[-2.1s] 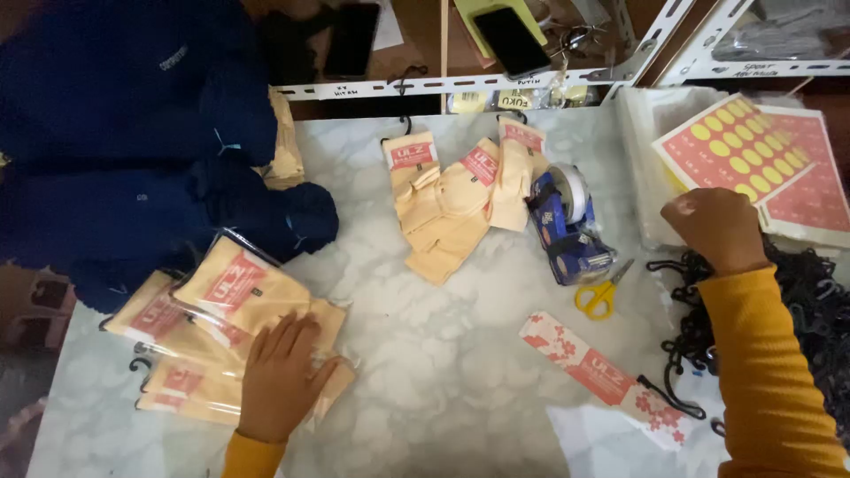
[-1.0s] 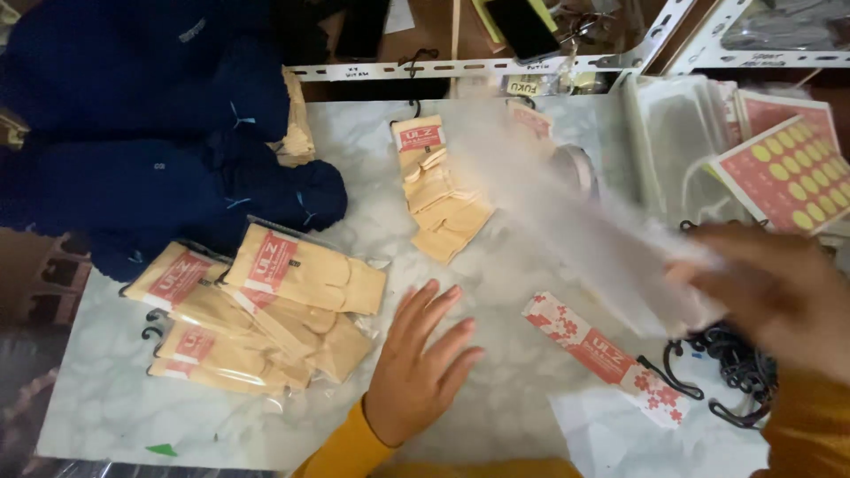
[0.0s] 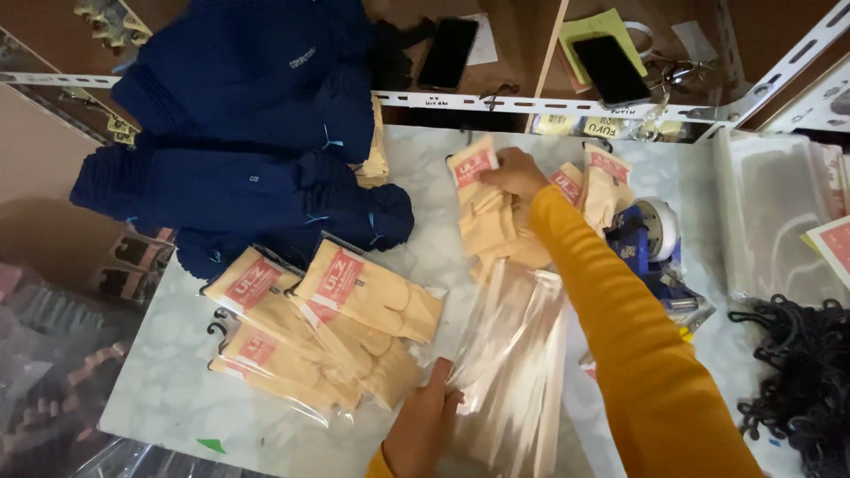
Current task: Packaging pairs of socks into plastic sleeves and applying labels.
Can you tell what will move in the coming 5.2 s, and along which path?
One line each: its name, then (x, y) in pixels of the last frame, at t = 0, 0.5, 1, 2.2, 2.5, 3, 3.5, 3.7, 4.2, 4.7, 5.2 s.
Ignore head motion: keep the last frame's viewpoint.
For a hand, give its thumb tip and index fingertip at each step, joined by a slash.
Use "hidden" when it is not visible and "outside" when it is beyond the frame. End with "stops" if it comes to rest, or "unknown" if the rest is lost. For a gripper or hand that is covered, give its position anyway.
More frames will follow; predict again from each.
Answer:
beige sock pair with pink label: (482, 199) (663, 260) (703, 419) (587, 453) (552, 408) (625, 461) (581, 470) outside (650, 372) (566, 445) (566, 450)
clear plastic sleeve: hidden hidden (522, 394) (562, 354) (526, 356) (622, 450) (587, 464) outside (648, 385) (570, 431) (566, 448)
left hand: (457, 398)/(451, 380) (455, 395)/(446, 380) (495, 387)/(488, 400) (591, 396)/(595, 356) (570, 392)/(568, 364) (547, 371)/(581, 392) (599, 429)/(603, 400) (615, 475)/(617, 447) (615, 468)/(588, 442) (572, 366)/(564, 348) (536, 378)/(538, 382)
right hand: (478, 176)/(488, 175) (672, 229)/(673, 193) (745, 395)/(721, 375) (583, 443)/(582, 407) (576, 445)/(575, 462) outside (712, 409)/(714, 356) (679, 404)/(678, 398) (763, 295)/(741, 246) (551, 409)/(562, 406) (615, 372)/(598, 391)

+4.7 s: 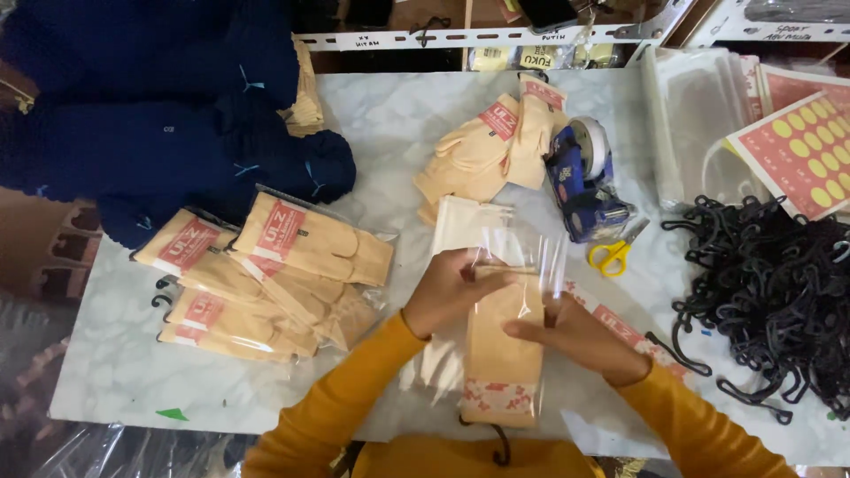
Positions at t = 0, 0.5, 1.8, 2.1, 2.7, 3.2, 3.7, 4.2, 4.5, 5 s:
beige sock pair with pink label: (505, 345) (505, 350) (319, 230) (351, 250) stops
beige sock pair with pink label: (534, 130) (534, 130) (534, 130) (534, 130) (576, 64) (578, 334) (537, 355) (500, 335) (475, 288) (523, 301)
clear plastic sleeve: (507, 332) (505, 347) (319, 230) (351, 250) stops
clear plastic sleeve: hidden hidden hidden hidden hidden (289, 144) (414, 182) (394, 158) (423, 200) (520, 291)
left hand: (512, 280)/(505, 267) (477, 294)/(480, 298) (350, 308)/(358, 270) (433, 325)/(413, 275) (423, 298)/(412, 325) (403, 207)/(397, 214) (431, 220)/(453, 219) (483, 260)/(482, 236) (477, 274)/(478, 256) (474, 259)/(497, 249)
right hand: (492, 318)/(503, 315) (551, 280)/(537, 298) (578, 146)/(596, 133) (572, 96)/(578, 104) (589, 100)/(591, 60) (613, 309)/(600, 289) (558, 310)/(567, 255) (504, 338)/(513, 356) (506, 329)/(514, 352) (561, 356)/(554, 353)

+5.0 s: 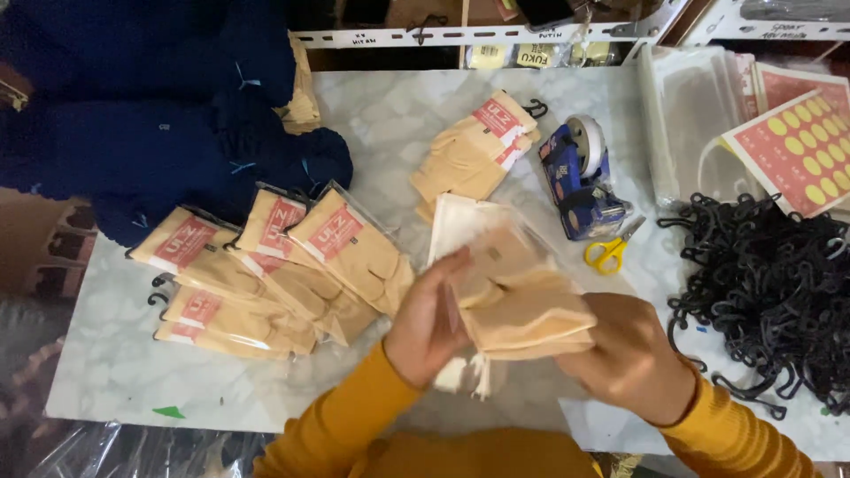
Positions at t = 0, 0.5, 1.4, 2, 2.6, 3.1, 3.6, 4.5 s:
beige sock pair with pink label: (521, 299) (504, 328) (563, 274) (511, 346) (495, 330) (509, 329) (261, 219) (278, 237)
beige sock pair with pink label: (473, 146) (473, 146) (473, 146) (473, 146) (473, 146) (473, 146) (472, 147) (653, 251)
clear plastic sleeve: (518, 289) (507, 322) (563, 273) (513, 340) (495, 327) (509, 329) (262, 217) (278, 237)
left hand: (472, 259)/(494, 248) (526, 304)/(532, 282) (480, 279)/(503, 253) (485, 279)/(506, 274) (471, 278)/(463, 274) (478, 292)/(488, 273) (354, 288)/(332, 244) (429, 304)/(424, 319)
right hand: (558, 354)/(551, 351) (574, 259)/(580, 229) (549, 300)/(541, 284) (554, 276)/(537, 274) (612, 214)/(608, 209) (511, 300)/(530, 271) (504, 133)/(533, 105) (687, 240)/(711, 206)

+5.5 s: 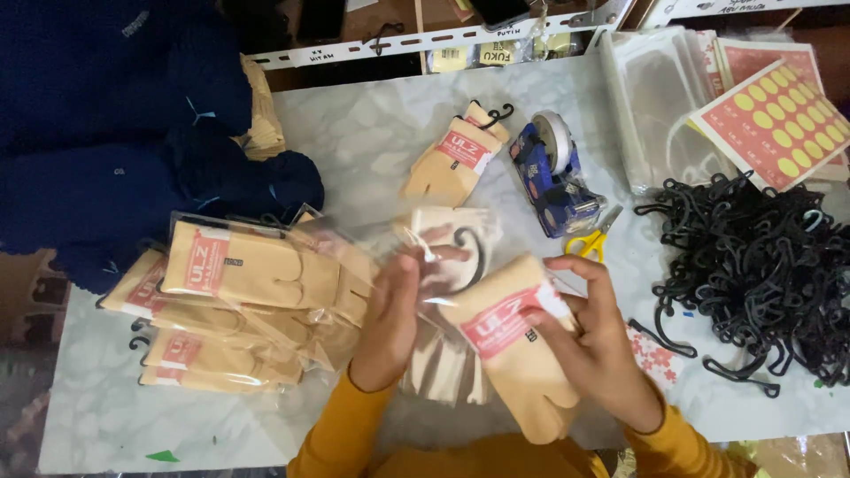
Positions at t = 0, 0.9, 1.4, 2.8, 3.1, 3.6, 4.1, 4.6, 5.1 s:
beige sock pair with pink label: (522, 343) (457, 325) (444, 317) (399, 267) (399, 269) (399, 270) (397, 268) (392, 269) (389, 267)
clear plastic sleeve: (405, 266) (423, 271) (448, 323) (398, 265) (398, 266) (398, 267) (396, 265) stops
black smartphone: (499, 11) (499, 11) (499, 11) outside outside outside outside outside outside
left hand: (410, 259)/(451, 242) (450, 328)/(462, 298) (415, 240)/(432, 226) (384, 245)/(393, 229) (384, 246)/(390, 228) (383, 247)/(391, 231) (385, 245)/(392, 228) (379, 246)/(388, 236) (375, 246)/(385, 236)
right hand: (526, 321)/(541, 270) (514, 401)/(479, 374) (523, 423)/(502, 415) outside outside outside outside outside (473, 11)/outside

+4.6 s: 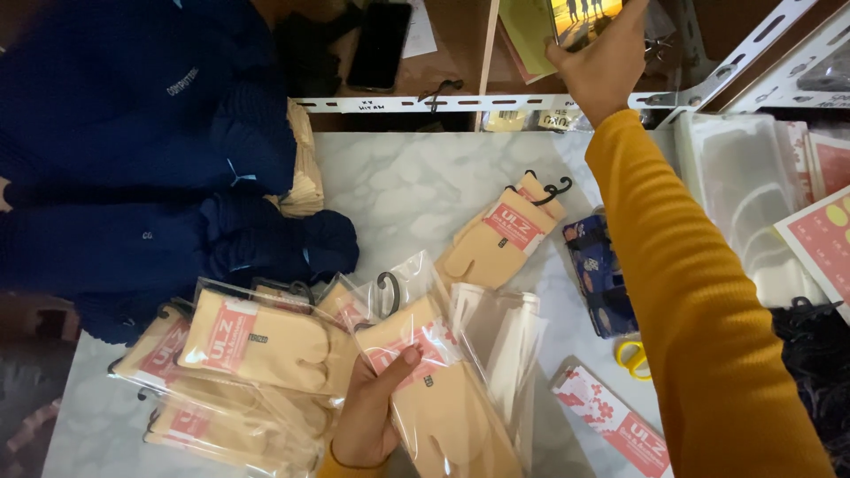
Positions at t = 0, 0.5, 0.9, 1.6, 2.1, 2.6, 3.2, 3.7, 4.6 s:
beige sock pair with pink label: (434, 392) (425, 390) (422, 389) (411, 393) outside hidden outside outside outside
clear plastic sleeve: (430, 372) (422, 370) (419, 371) (408, 374) outside hidden outside outside outside
black smartphone: (584, 17) (568, 23) (567, 26) (552, 33) (566, 87) stops
left hand: (418, 349)/(428, 332) (414, 348)/(424, 333) (416, 349)/(424, 334) (412, 351)/(421, 336) (478, 397)/(479, 370) outside/(553, 460) (471, 422)/(514, 390) (502, 409)/(525, 405) (480, 411)/(475, 393)
right hand: (545, 41)/outside (539, 71)/(617, 15) (539, 76)/(605, 34) (525, 79)/(601, 27) (536, 226)/(508, 194) (607, 450)/(636, 475) outside (571, 411)/(556, 426) (655, 345)/(652, 341)

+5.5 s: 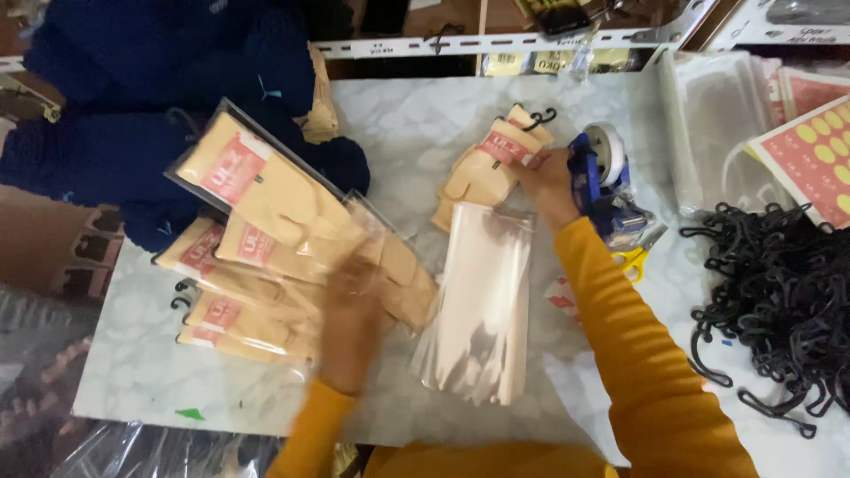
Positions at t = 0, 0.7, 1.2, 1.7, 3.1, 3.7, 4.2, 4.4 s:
beige sock pair with pink label: (266, 193) (313, 276) stops
beige sock pair with pink label: (487, 167) (626, 144) (632, 347) (589, 334) (502, 308) (580, 355) (589, 298) (532, 355)
clear plastic sleeve: (266, 193) (313, 276) stops
clear plastic sleeve: hidden (479, 302) (483, 218) (521, 221) (509, 326) (582, 348) (589, 296) (538, 336)
left hand: (381, 293)/(376, 267) (460, 320)/(440, 334) (458, 197)/(451, 206) (505, 231)/(539, 218) (490, 246)/(493, 240) (568, 378)/(562, 344) (485, 281)/(524, 282) (535, 302)/(531, 275)
right hand: (518, 155)/(535, 163) (649, 126)/(665, 93) (663, 324)/(675, 298) (598, 299)/(625, 259) (587, 344)/(572, 309) (690, 243)/(726, 277) (575, 319)/(573, 312) (520, 334)/(525, 322)

